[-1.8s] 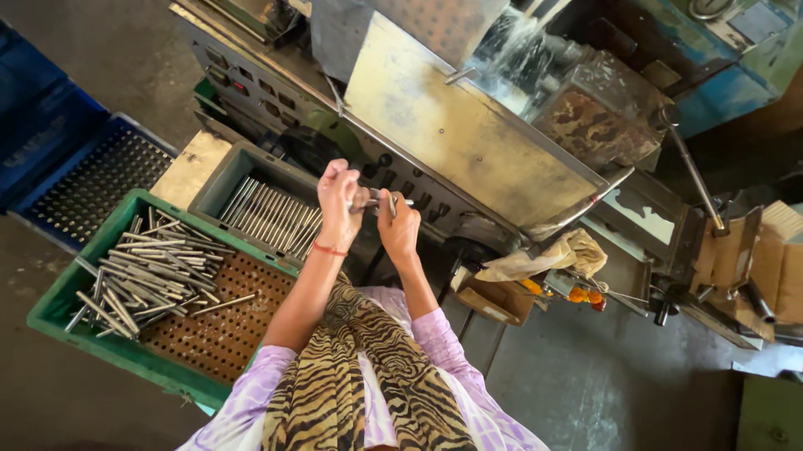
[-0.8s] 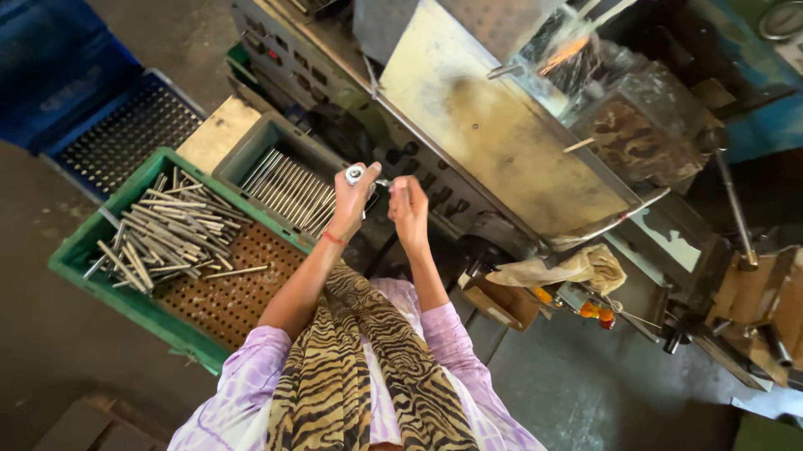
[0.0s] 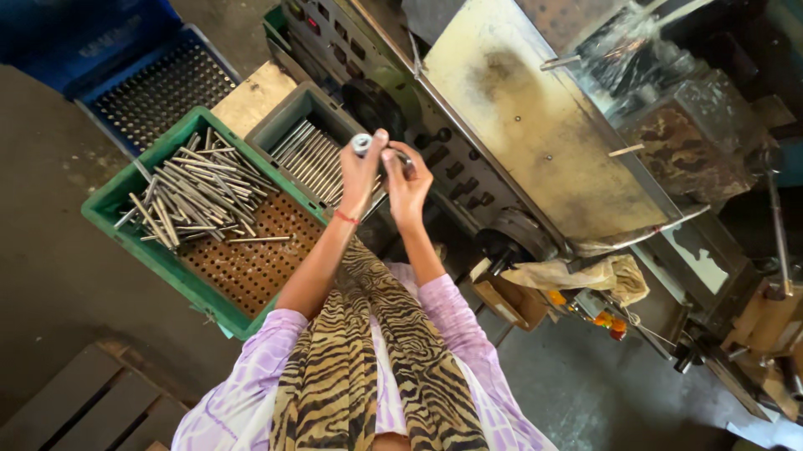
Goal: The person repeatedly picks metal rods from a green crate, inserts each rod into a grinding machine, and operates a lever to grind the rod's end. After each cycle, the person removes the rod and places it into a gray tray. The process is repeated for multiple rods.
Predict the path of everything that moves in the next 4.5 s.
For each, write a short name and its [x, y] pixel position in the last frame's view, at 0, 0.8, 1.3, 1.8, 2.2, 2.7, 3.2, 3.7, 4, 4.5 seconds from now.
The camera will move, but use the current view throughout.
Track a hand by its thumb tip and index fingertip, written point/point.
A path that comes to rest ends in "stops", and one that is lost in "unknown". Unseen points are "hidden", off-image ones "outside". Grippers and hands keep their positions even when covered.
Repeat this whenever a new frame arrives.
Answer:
ring-shaped steel lathe dog: [369, 145] [443, 229] [437, 208] [448, 176] [444, 217] [462, 183] [463, 190] [487, 192] [498, 195] [549, 177]
steel rod: [260, 239] [263, 248] [286, 204] [443, 178] [448, 214] [437, 205] [468, 191] [475, 202] [508, 196] [535, 192]
left hand: [382, 135]/[377, 150] [263, 241]/[262, 224] [291, 208]/[285, 202] [442, 188]/[446, 164] [442, 224]/[450, 202] [470, 190]/[467, 186] [473, 203]/[474, 186] [489, 202]/[495, 192] [502, 209]/[505, 197] [553, 188]/[554, 183]
right hand: [390, 153]/[392, 147] [453, 243]/[457, 238] [447, 222]/[451, 216] [467, 197]/[465, 187] [470, 211]/[453, 218] [478, 205]/[482, 207] [478, 217]/[483, 214] [488, 236]/[483, 245] [514, 246]/[512, 256] [559, 227]/[560, 244]

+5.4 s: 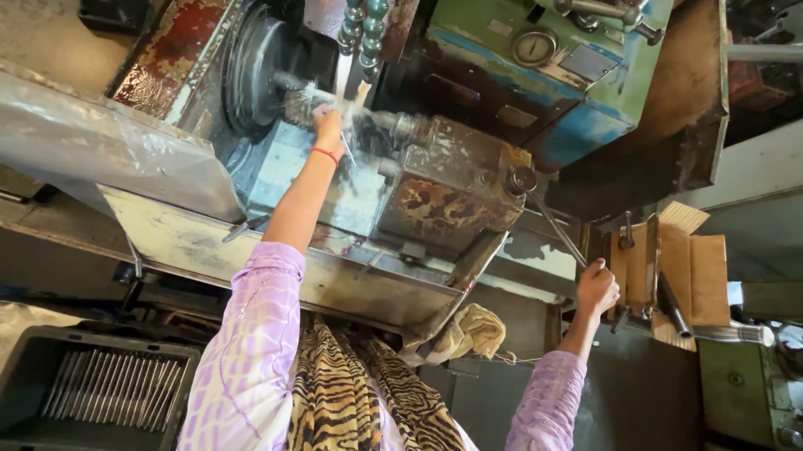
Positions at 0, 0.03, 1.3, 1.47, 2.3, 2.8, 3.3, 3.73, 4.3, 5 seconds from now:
small metal snap gauge: [371, 262] [371, 262] [371, 262] [371, 262] [371, 262] [371, 262] [371, 262] [387, 235] [198, 327] [270, 353]
ring-shaped steel lathe dog: [326, 110] [326, 110] [326, 91] [321, 96] [311, 94] [314, 93] [324, 74] [324, 74] hidden hidden
ring-shaped steel lathe dog: hidden hidden [342, 90] [336, 96] [300, 103] [302, 103] [329, 135] [270, 240] [264, 239] [274, 231]
steel rod: [341, 140] [343, 142] [351, 115] [347, 119] [341, 110] [345, 105] [356, 85] [356, 85] hidden hidden
steel rod: hidden hidden [368, 114] [362, 116] [323, 113] [330, 115] [330, 160] [240, 258] [283, 241] [311, 237]
left hand: [344, 94]/[335, 82] [344, 96]/[334, 84] [365, 91]/[346, 76] [362, 95]/[341, 83] [337, 88]/[313, 79] [330, 79]/[311, 79] [348, 145]/[345, 162] [287, 234]/[268, 240] [260, 224]/[265, 202] [268, 204]/[276, 198]
right hand: [603, 252]/[595, 267] [603, 253]/[595, 268] [611, 259]/[600, 275] [611, 260]/[601, 275] [610, 259]/[601, 273] [592, 292]/[597, 299] [481, 352]/[473, 359] [430, 197]/[444, 205] [302, 242]/[307, 242] [346, 249]/[343, 253]

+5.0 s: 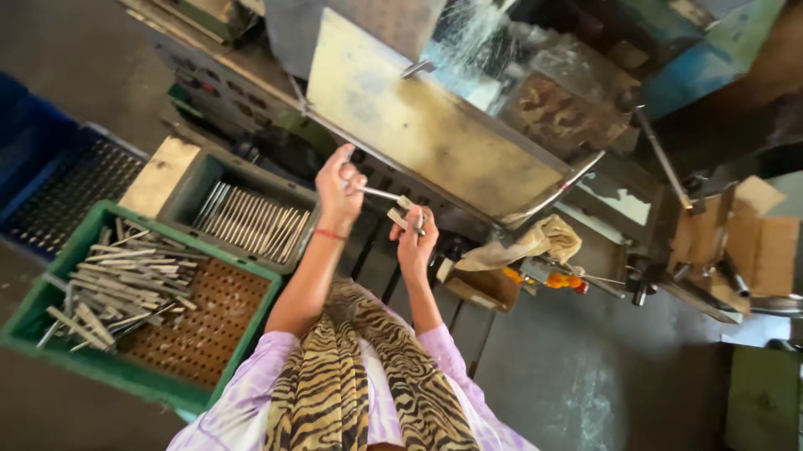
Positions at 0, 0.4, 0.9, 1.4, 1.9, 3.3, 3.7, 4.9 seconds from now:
small metal snap gauge: [406, 215] [443, 208] [523, 141] [543, 162] stops
ring-shaped steel lathe dog: [344, 179] [361, 176] [327, 169] [322, 195] [302, 214] [436, 247] [412, 250] [388, 237]
steel rod: [375, 192] [394, 189] [359, 196] [316, 197] [296, 217] hidden hidden hidden
steel rod: hidden hidden hidden hidden hidden [226, 317] [225, 310] [266, 230]
left hand: [344, 152]/[351, 149] [363, 152]/[360, 154] [335, 154]/[333, 156] [335, 180]/[325, 205] [315, 198]/[300, 220] [239, 296]/[233, 307] [231, 297]/[228, 305] [280, 232]/[275, 231]
right hand: [406, 208]/[402, 212] [427, 198]/[427, 202] [515, 133]/[523, 138] [360, 191]/[356, 204] [334, 195]/[326, 203] [451, 258]/[452, 253] [428, 260]/[430, 254] [400, 248]/[403, 242]

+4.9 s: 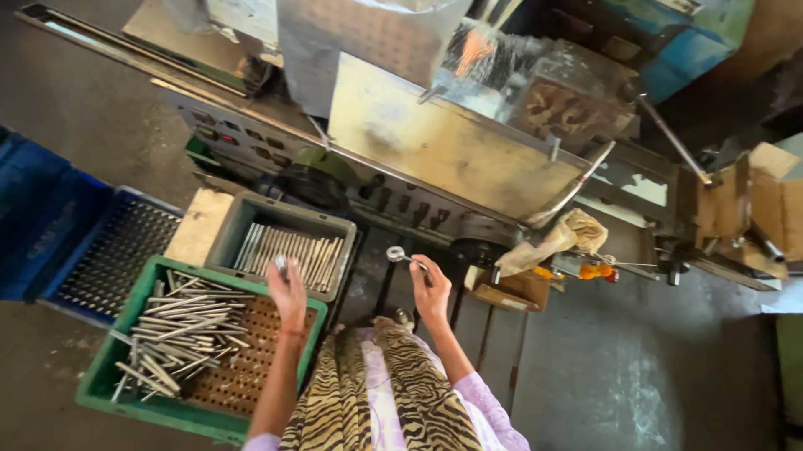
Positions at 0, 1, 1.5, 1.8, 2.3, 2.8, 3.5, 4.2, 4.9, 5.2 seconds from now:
tailstock lever: [675, 140] [675, 140] [675, 140] [675, 140] [675, 140] [675, 140] [639, 203] [628, 206] [631, 206] [637, 202]
ring-shaped steel lathe dog: hidden hidden hidden hidden hidden hidden [397, 73] [401, 79] [380, 92] [378, 94]
ring-shaped steel lathe dog: [399, 256] [446, 252] [441, 223] [424, 214] [424, 235] [451, 216] [420, 97] [417, 92] [393, 79] [393, 83]
steel rod: hidden hidden hidden hidden hidden hidden [424, 81] [415, 104] [405, 106] [405, 104]
steel rod: [281, 266] [444, 254] [434, 228] [411, 240] [399, 266] [446, 217] [438, 122] [430, 122] [423, 93] [424, 91]
left hand: [295, 266]/[290, 265] [447, 264]/[448, 249] [453, 234]/[446, 219] [437, 221]/[431, 216] [433, 237]/[428, 239] [470, 225]/[463, 218] [448, 87]/[433, 82] [434, 85]/[421, 81] [414, 80]/[394, 75] [413, 76]/[395, 70]
right hand: [413, 265]/[415, 258] [466, 245]/[455, 261] [478, 228]/[467, 246] [463, 233]/[455, 248] [443, 251]/[450, 248] [476, 238]/[477, 232] [664, 213]/[679, 222] [669, 244]/[661, 258] [666, 255]/[656, 269] [663, 260]/[656, 275]

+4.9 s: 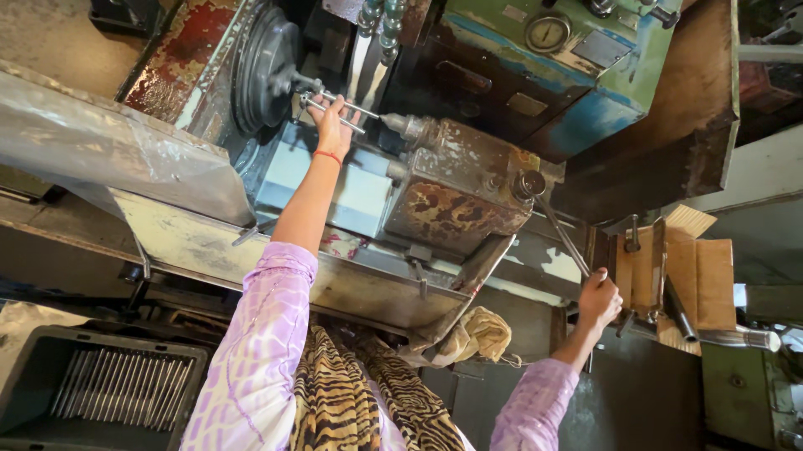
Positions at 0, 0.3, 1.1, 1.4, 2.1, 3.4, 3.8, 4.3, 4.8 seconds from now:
ring-shaped steel lathe dog: [305, 100] [303, 103] [330, 88] [304, 182] [230, 258] [289, 230] [347, 265] [344, 276] [286, 268]
ring-shaped steel lathe dog: [319, 86] [319, 91] [334, 68] [334, 68] hidden hidden hidden hidden hidden
steel rod: [335, 116] [334, 114] [335, 107] [299, 189] [210, 274] [250, 308] [247, 318] stops
steel rod: [350, 105] [351, 103] [365, 87] [365, 87] hidden hidden hidden hidden hidden
steel rod: hidden hidden hidden hidden hidden hidden [181, 395] [181, 383] [198, 312]
left hand: [343, 87]/[321, 80] [341, 83]/[323, 75] [355, 95]/[347, 113] [329, 183]/[316, 197] [246, 239]/[243, 265] [279, 277]/[269, 269] [188, 379]/[182, 388] [190, 367]/[209, 368] [163, 299]/[173, 283]
right hand: [605, 263]/[597, 275] [602, 268]/[597, 281] [478, 349]/[470, 351] [496, 329]/[483, 333] [275, 242]/[273, 257] [323, 238]/[322, 230] [371, 269]/[372, 261] [366, 278]/[367, 271] [312, 271]/[313, 262]

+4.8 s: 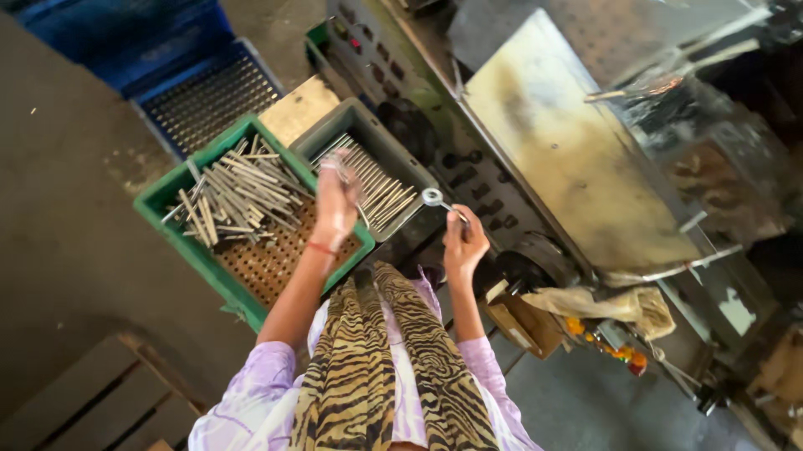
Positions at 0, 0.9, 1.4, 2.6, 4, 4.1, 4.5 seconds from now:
ring-shaped steel lathe dog: [435, 199] [447, 201] [465, 187] [489, 210] [536, 172] [561, 170] [562, 110]
steel rod: [350, 192] [438, 202] [432, 213] [473, 213] [520, 174] [525, 184] [552, 147]
stained beige rag: [614, 308] [614, 308] [614, 308] [614, 308] [565, 330] [556, 331] [523, 336]
left hand: [336, 166]/[347, 159] [454, 216]/[453, 196] [474, 197]/[469, 195] [494, 224]/[492, 222] [542, 182]/[536, 183] [568, 181]/[566, 180] [591, 116]/[573, 102]
right hand: [452, 215]/[455, 209] [484, 210]/[464, 222] [492, 211]/[487, 218] [507, 263]/[512, 267] [588, 326]/[610, 338] [591, 332]/[588, 343] [564, 337]/[579, 349]

